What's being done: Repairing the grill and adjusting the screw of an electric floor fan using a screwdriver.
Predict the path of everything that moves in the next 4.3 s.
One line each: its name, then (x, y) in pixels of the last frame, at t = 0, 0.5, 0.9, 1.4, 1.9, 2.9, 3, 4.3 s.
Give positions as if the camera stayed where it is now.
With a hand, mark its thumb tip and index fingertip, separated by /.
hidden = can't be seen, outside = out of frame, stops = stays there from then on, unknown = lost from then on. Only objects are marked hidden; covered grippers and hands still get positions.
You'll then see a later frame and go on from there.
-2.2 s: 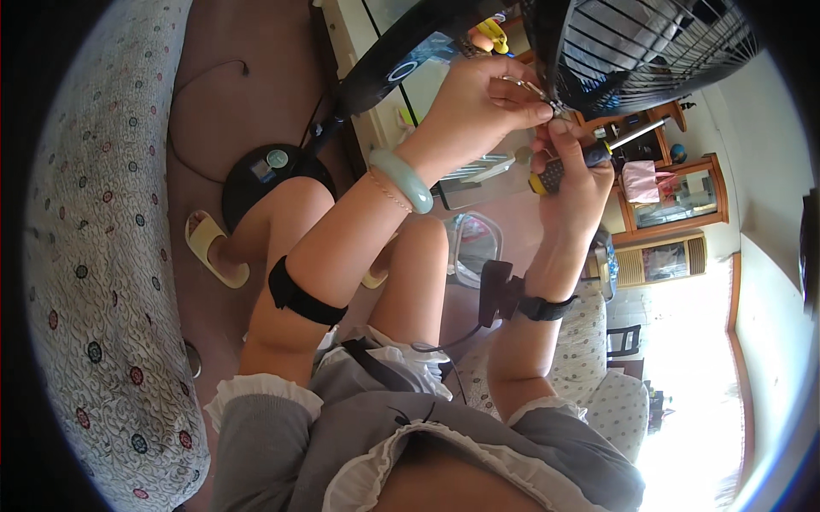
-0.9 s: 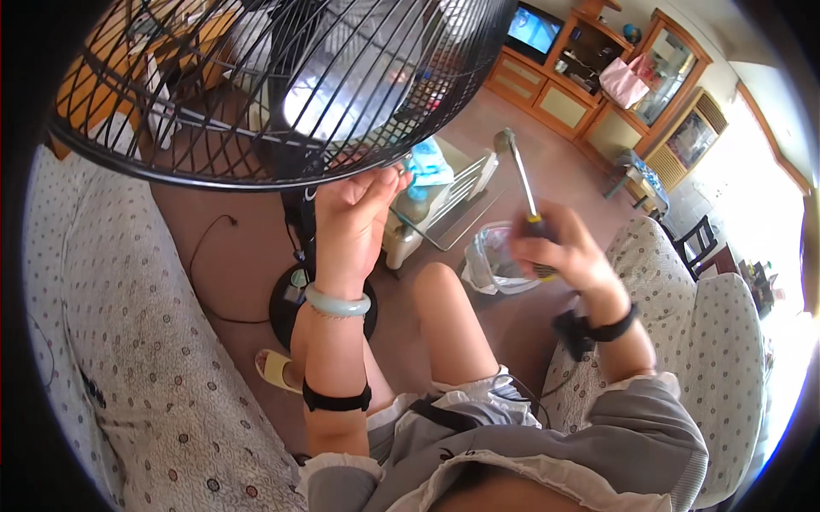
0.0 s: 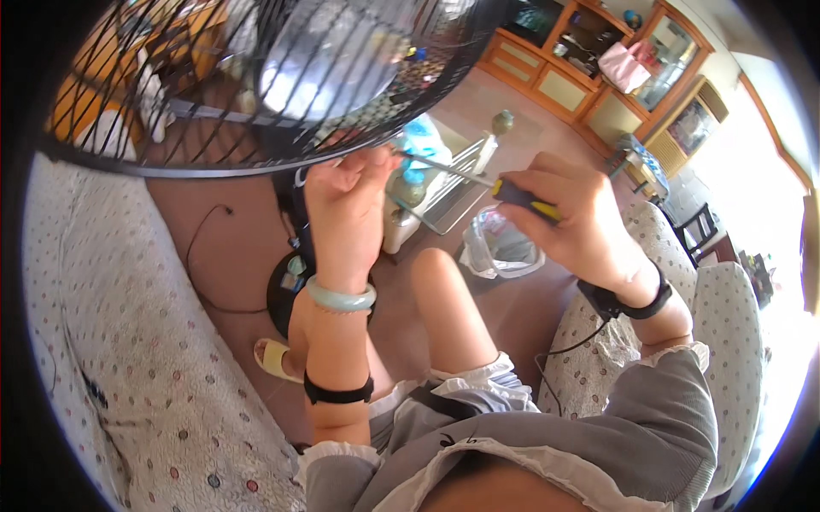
black and yellow screwdriver: (500, 188) (485, 189) (494, 193) (490, 184) (501, 187) (517, 188) (513, 186) (499, 190)
black floor fan with wire grill: (269, 64) outside outside outside (321, 1) (294, 43) (288, 48) (258, 69)
left hand: (383, 154)/(376, 129) (376, 166)/(368, 147) (370, 162)/(364, 150) (369, 161)/(363, 149) (368, 165)/(359, 157) (382, 168)/(375, 141) (390, 166)/(379, 130) (386, 168)/(371, 129)
right hand: (515, 210)/(517, 185) (535, 223)/(543, 200) (530, 227)/(533, 194) (529, 235)/(536, 212) (535, 228)/(520, 181) (541, 236)/(559, 182) (547, 234)/(561, 173) (543, 223)/(555, 189)

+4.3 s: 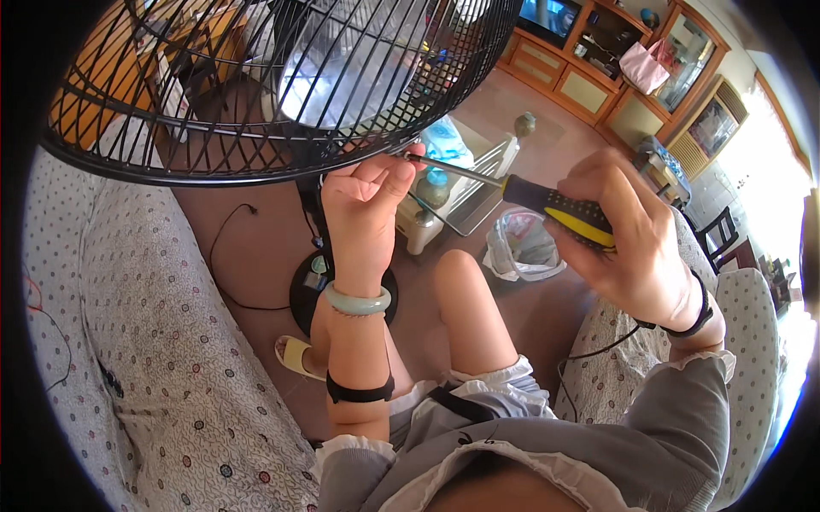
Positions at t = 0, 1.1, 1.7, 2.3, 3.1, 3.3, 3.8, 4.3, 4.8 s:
black and yellow screwdriver: (523, 192) (511, 199) (504, 207) (520, 212) (504, 205) (519, 211) (508, 209) stops
black floor fan with wire grill: (282, 70) (320, 11) (325, 1) outside outside outside outside (319, 6) (277, 59)
left hand: (411, 169)/(396, 130) (399, 167)/(383, 150) (390, 168)/(376, 147) (385, 168)/(375, 148) (381, 169)/(366, 151) (382, 171)/(369, 149) (383, 168)/(371, 155) (381, 169)/(372, 158) (406, 167)/(383, 132)
right hand: (566, 226)/(578, 191) (551, 257)/(552, 197) (543, 260)/(565, 222) (559, 265)/(569, 242) (539, 257)/(562, 231) (559, 267)/(571, 249) (550, 261)/(561, 237) (551, 266)/(559, 235) (539, 256)/(556, 211)

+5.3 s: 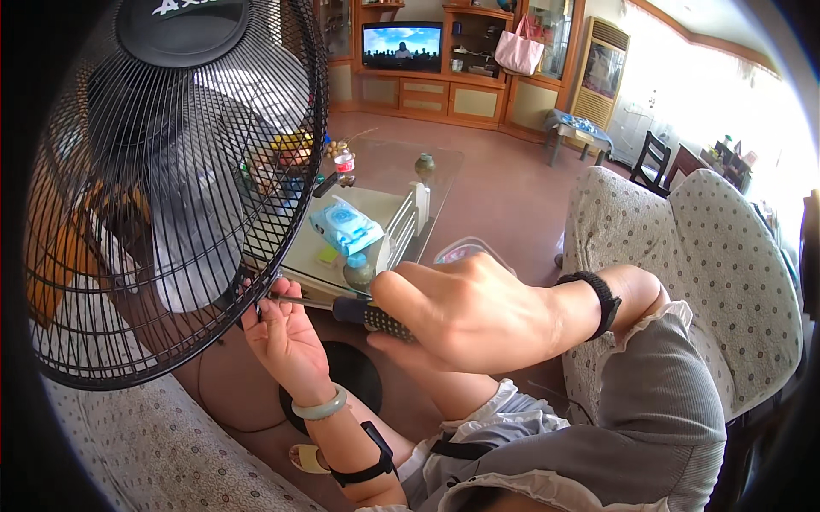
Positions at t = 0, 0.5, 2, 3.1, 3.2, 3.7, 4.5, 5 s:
black and yellow screwdriver: (348, 311) (356, 306) (347, 315) (361, 290) (353, 300) (358, 298) (365, 286) (358, 283)
black floor fan with wire grill: (179, 179) (179, 178) (177, 178) (164, 241) (177, 209) (176, 184) (177, 255) (181, 208)
left hand: (262, 302)/(255, 277) (270, 302)/(256, 278) (274, 299)/(266, 288) (271, 305)/(272, 292) (275, 301)/(262, 279) (265, 300)/(254, 281) (267, 294)/(263, 277) (272, 304)/(261, 277)
right hand: (402, 326)/(410, 300) (410, 321)/(418, 301) (417, 344)/(398, 318) (402, 305)/(398, 278) (415, 300)/(397, 286) (407, 314)/(409, 289) (404, 291)/(385, 274) (378, 302)/(380, 282)

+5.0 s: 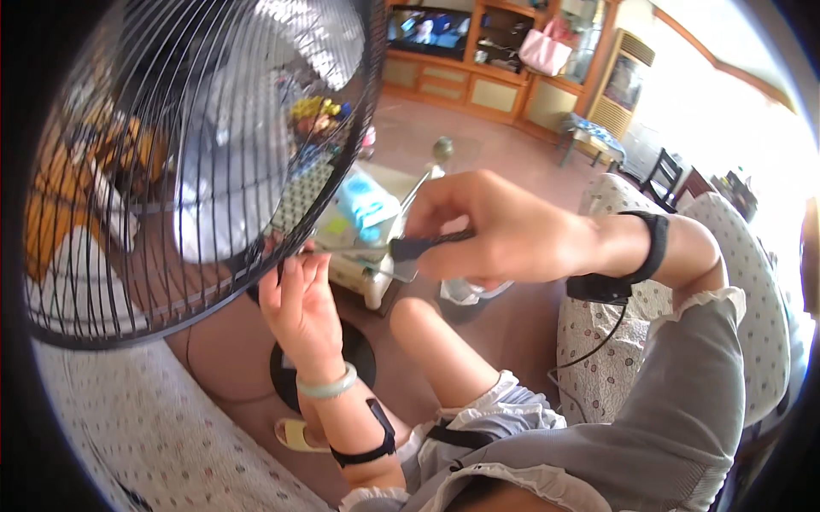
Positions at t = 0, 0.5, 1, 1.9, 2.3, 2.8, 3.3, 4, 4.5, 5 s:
black and yellow screwdriver: (405, 248) (396, 259) (405, 268) (396, 260) (406, 256) (396, 272) (411, 253) (403, 259) (399, 254) (463, 223)
black floor fan with wire grill: (205, 147) (206, 113) (193, 144) (195, 181) (202, 134) (196, 150) (189, 201) (192, 187) (200, 148) (181, 172)
left hand: (294, 265)/(284, 234) (294, 255)/(284, 234) (305, 260)/(282, 233) (307, 254)/(301, 235) (302, 259)/(284, 240) (306, 257)/(288, 231) (323, 249)/(299, 222) (307, 252)/(295, 227) (306, 261)/(293, 244) (308, 256)/(287, 227)
right hand: (428, 270)/(427, 250) (458, 286)/(442, 248) (438, 296)/(429, 287) (455, 271)/(424, 243) (434, 265)/(423, 270) (462, 291)/(445, 263) (460, 261)/(423, 233) (456, 280)/(416, 243) (431, 269)/(419, 267) (478, 234)/(463, 234)

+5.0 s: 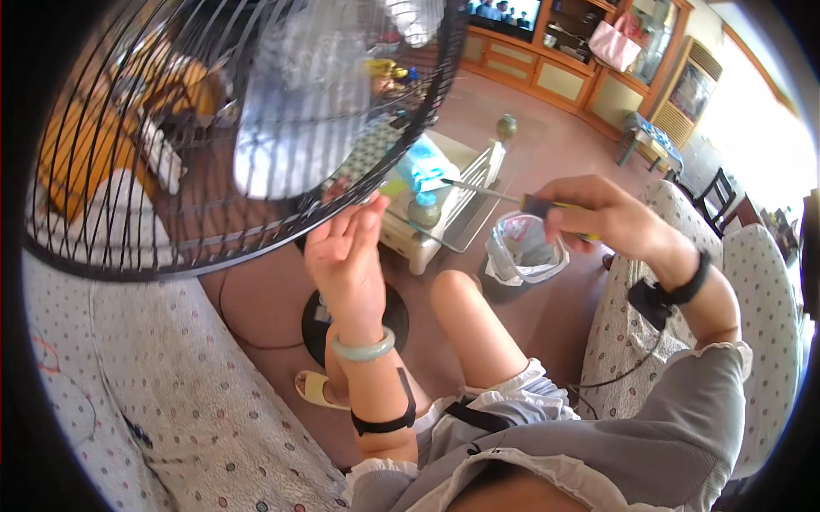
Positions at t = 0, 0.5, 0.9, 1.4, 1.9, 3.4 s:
black and yellow screwdriver: (533, 205) (466, 176) hidden hidden hidden hidden
black floor fan with wire grill: (243, 115) (262, 27) (247, 71) (256, 118) (265, 140) (254, 32)
left hand: (371, 214)/(353, 182) (333, 236)/(333, 230) (347, 240)/(336, 211) (409, 188)/(343, 153) (445, 152)/(368, 110) (173, 395)/(92, 302)
right hand: (547, 218)/(531, 215) (472, 187)/(474, 180) (464, 181)/(467, 170) (456, 97)/(429, 92) (444, 106)/(418, 95) (500, 75)/(436, 72)

